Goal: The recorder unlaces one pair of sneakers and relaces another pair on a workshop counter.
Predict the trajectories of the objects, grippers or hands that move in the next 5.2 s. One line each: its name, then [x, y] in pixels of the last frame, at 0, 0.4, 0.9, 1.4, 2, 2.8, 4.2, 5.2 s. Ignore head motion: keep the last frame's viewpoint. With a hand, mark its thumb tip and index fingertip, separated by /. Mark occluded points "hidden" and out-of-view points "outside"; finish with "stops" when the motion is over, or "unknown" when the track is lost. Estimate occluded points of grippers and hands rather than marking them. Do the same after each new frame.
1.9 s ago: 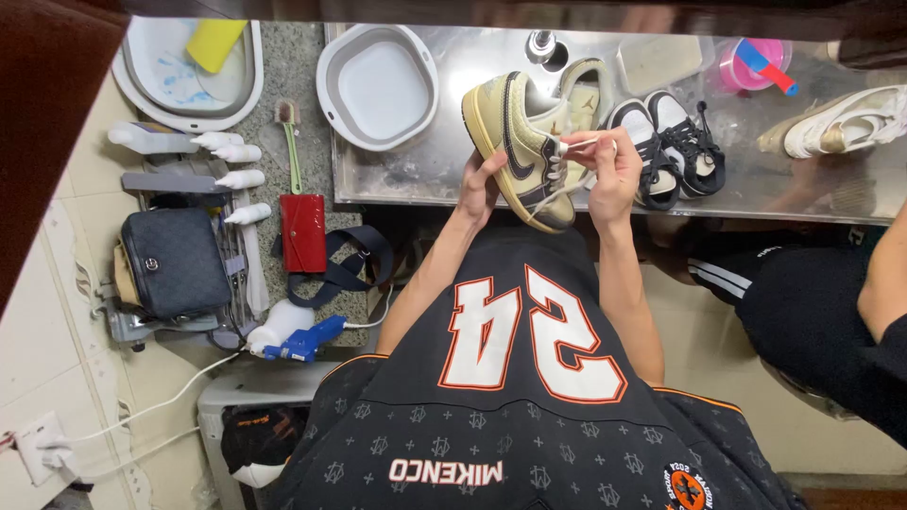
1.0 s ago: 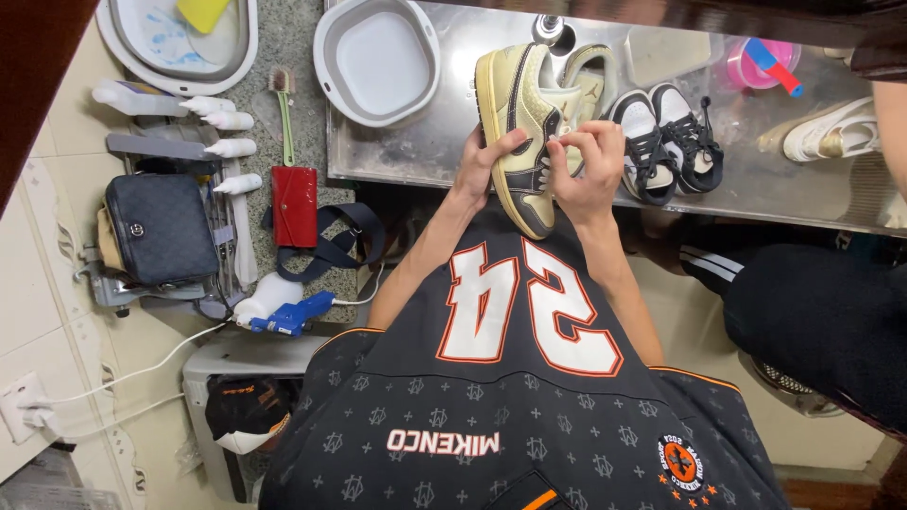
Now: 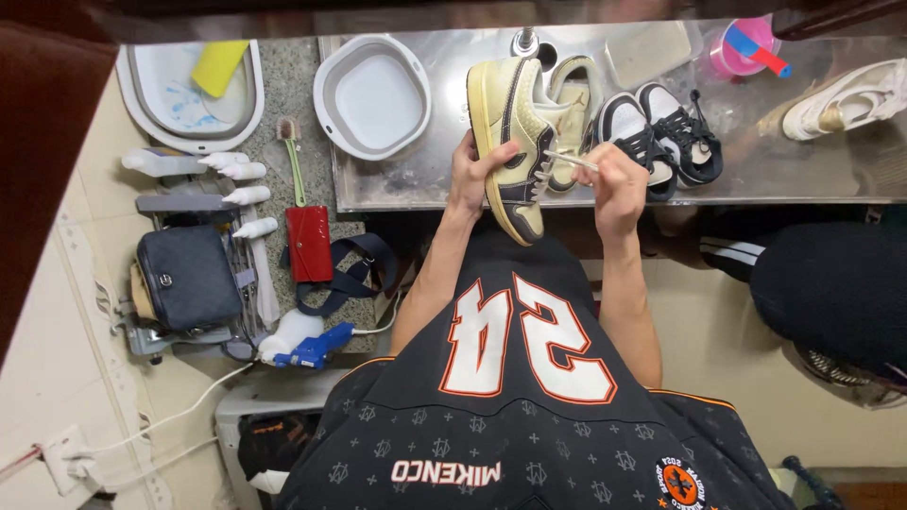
cream and black low-top sneaker: [514, 146] [483, 152] [481, 143] [471, 150] [479, 158] [497, 162] [478, 145] [481, 150]
white shoelace: [558, 160] [537, 163] [522, 165] [503, 163] [504, 181] [518, 177] [511, 157] [514, 165]
left hand: [510, 147]/[507, 125] [481, 146]/[476, 128] [479, 141]/[460, 127] [448, 149]/[470, 131] [455, 152]/[483, 139] [468, 144]/[500, 131] [462, 136]/[466, 122] [468, 143]/[472, 126]
right hand: [608, 163]/[592, 179] [611, 189]/[596, 212] [535, 199]/[550, 207] [529, 171]/[537, 141] [510, 197]/[523, 174] [532, 176]/[535, 176] [524, 156]/[529, 146] [518, 187]/[537, 182]

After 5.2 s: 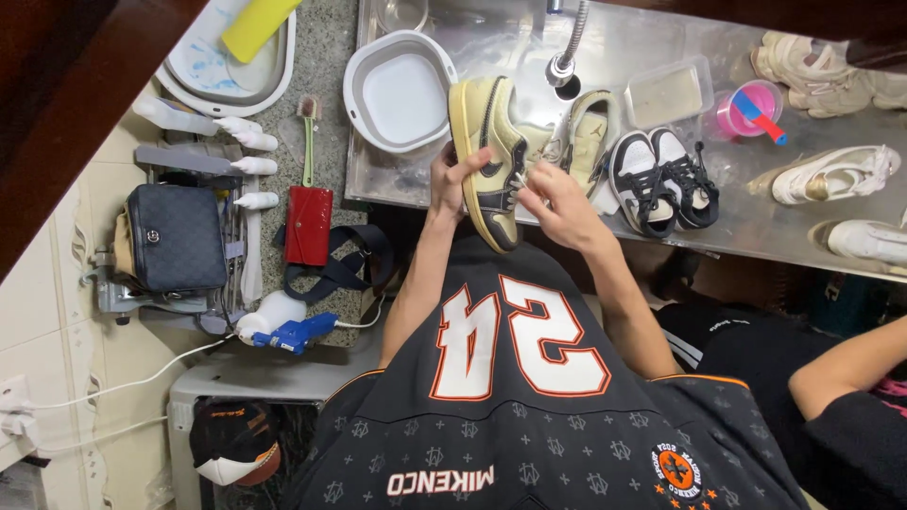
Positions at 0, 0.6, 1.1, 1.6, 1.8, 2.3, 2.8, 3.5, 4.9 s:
cream and black low-top sneaker: [492, 160] [487, 149] [491, 158] [459, 155] [475, 162] [504, 175] [520, 168] stops
white shoelace: [522, 178] [523, 172] [535, 178] [505, 182] [512, 174] [536, 196] [560, 187] [571, 184] [558, 177]
left hand: [481, 151]/[485, 138] [477, 147]/[478, 126] [489, 165]/[481, 138] [430, 151]/[455, 136] [447, 160]/[467, 143] [489, 168]/[496, 151] [517, 170]/[503, 149] [519, 170]/[509, 149] [504, 144]/[531, 143]
right hand: [523, 199]/[540, 198] [558, 202]/[557, 215] [518, 183]/[535, 191] [552, 224]/[564, 228] [568, 168]/[595, 152] [546, 196]/[551, 186] [565, 168]/[581, 189] [605, 182]/[620, 184] [582, 144]/[590, 162]

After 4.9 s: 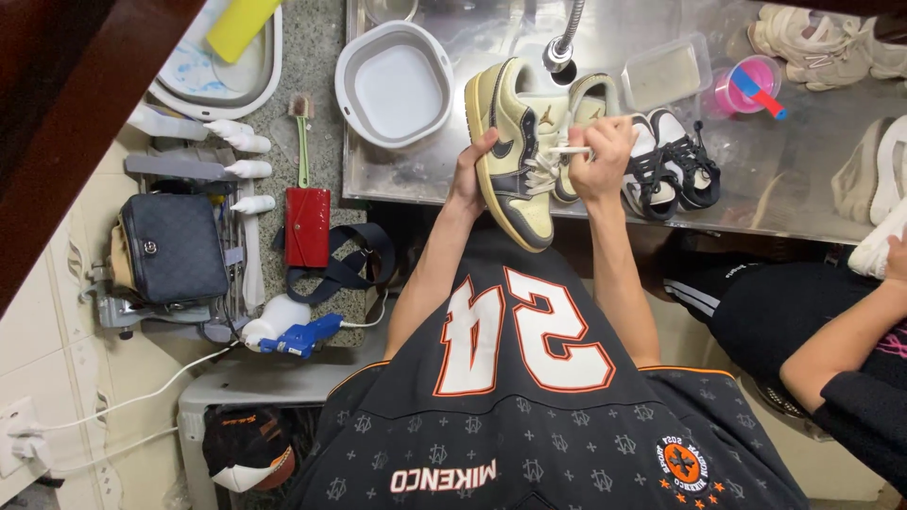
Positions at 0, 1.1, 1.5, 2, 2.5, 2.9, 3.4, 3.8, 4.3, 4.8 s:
cream and black low-top sneaker: [514, 150] [496, 160] [495, 154] [503, 163] [485, 161] [492, 158] [505, 163] [493, 159] [499, 166] [496, 155]
white shoelace: [550, 160] [549, 152] [525, 173] [533, 170] [568, 165] [526, 170] [526, 186] [515, 184] [516, 194] [519, 185]
left hand: [492, 129]/[520, 126] [464, 130]/[501, 118] [469, 133]/[500, 126] [473, 131]/[507, 128] [455, 134]/[488, 120] [463, 135]/[495, 127] [487, 144]/[499, 142] [478, 138]/[492, 135] [479, 142]/[509, 142] [481, 146]/[488, 133]
right hand: [572, 124]/[582, 143] [623, 142]/[651, 134] [534, 161]/[536, 152] [613, 176]/[602, 187] [764, 166]/[732, 188] [585, 169]/[583, 157] [528, 191]/[524, 170] [527, 174]/[525, 163] [521, 183]/[522, 163] [528, 183]/[533, 171]

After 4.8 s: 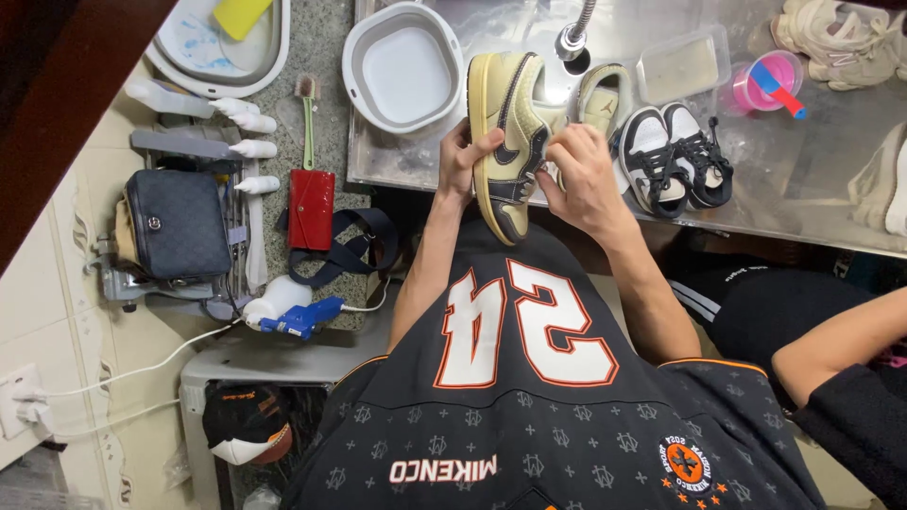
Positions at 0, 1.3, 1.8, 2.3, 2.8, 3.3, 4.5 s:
cream and black low-top sneaker: [507, 143] [477, 130] [465, 125] [452, 129] [485, 133] [502, 146] [512, 136]
white shoelace: [530, 176] [510, 158] [531, 156] [557, 189] [524, 162] [530, 173] [548, 160]
left hand: [493, 133]/[499, 120] [460, 129]/[467, 110] [446, 122]/[453, 106] [422, 126]/[445, 102] [470, 135]/[475, 122] [480, 125]/[502, 125] [498, 128]/[501, 112]
right hand: [540, 173]/[546, 161] [523, 150]/[525, 134] [585, 212]/[584, 210] [710, 161]/[692, 194] [529, 166]/[532, 156] [537, 169]/[543, 169] [546, 167]/[562, 175]

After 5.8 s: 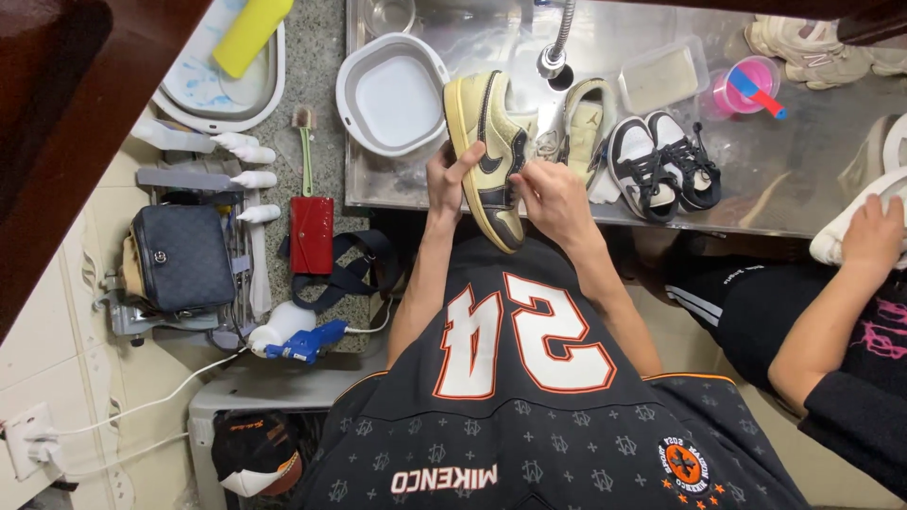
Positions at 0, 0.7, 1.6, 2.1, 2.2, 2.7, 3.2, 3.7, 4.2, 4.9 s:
cream and black low-top sneaker: [489, 157] [482, 156] [506, 169] [497, 164] [499, 168] [500, 170] [511, 177] [498, 168] [495, 170] [510, 178]
white shoelace: [519, 181] [517, 174] [550, 184] [557, 176] [553, 185] [561, 186] [595, 173] [563, 161] [530, 185] [535, 187]
left hand: [477, 146]/[477, 133] [456, 139]/[477, 134] [499, 194]/[505, 155] [486, 187]/[492, 158] [485, 186]/[499, 162] [490, 181]/[500, 148] [489, 179]/[519, 160] [476, 157]/[501, 146] [481, 156]/[501, 153] [515, 187]/[522, 181]
right hand: [512, 177]/[529, 183] [523, 182]/[517, 159] [564, 154]/[568, 169] [583, 143]/[591, 144] [574, 151]/[582, 151] [624, 159]/[611, 164] [687, 113]/[702, 115] [624, 152]/[660, 138] [526, 186]/[532, 185] [528, 189]/[540, 193]

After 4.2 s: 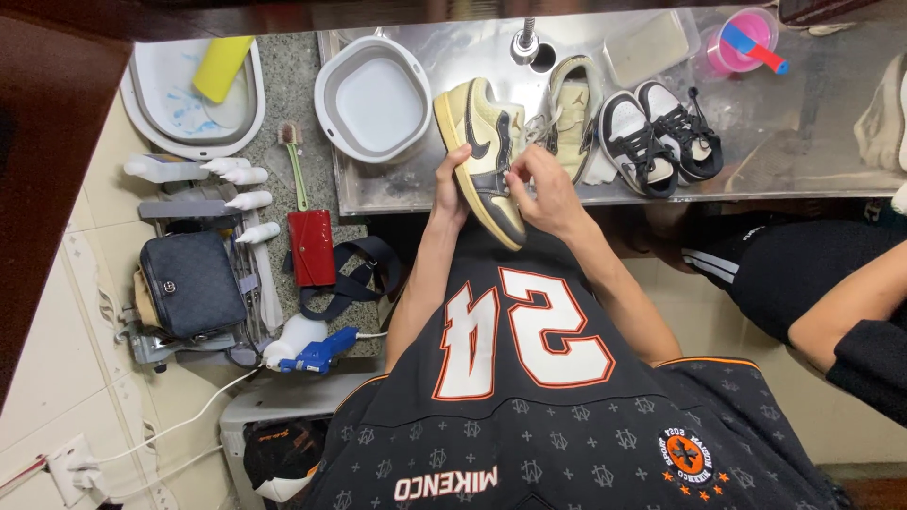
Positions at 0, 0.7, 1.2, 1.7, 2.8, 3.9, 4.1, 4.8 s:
cream and black low-top sneaker: [482, 159] [497, 165] [503, 153] [503, 136] [454, 124] [419, 136] [442, 139] [423, 143]
white shoelace: [514, 170] [522, 171] [528, 165] [538, 158] [545, 153] [508, 160] [500, 157] [478, 157]
left hand: [464, 146]/[486, 140] [502, 173]/[511, 166] [510, 167]/[501, 150] [519, 160]/[495, 130] [474, 145]/[465, 127] [433, 149]/[418, 132] [444, 157]/[447, 137] [442, 176]/[445, 167]
right hand: [511, 172]/[517, 171] [515, 174]/[528, 177] [518, 181]/[535, 183] [527, 179]/[532, 178] [675, 166]/[653, 195] [591, 202]/[593, 205] [552, 170]/[556, 153] [504, 179]/[510, 176]

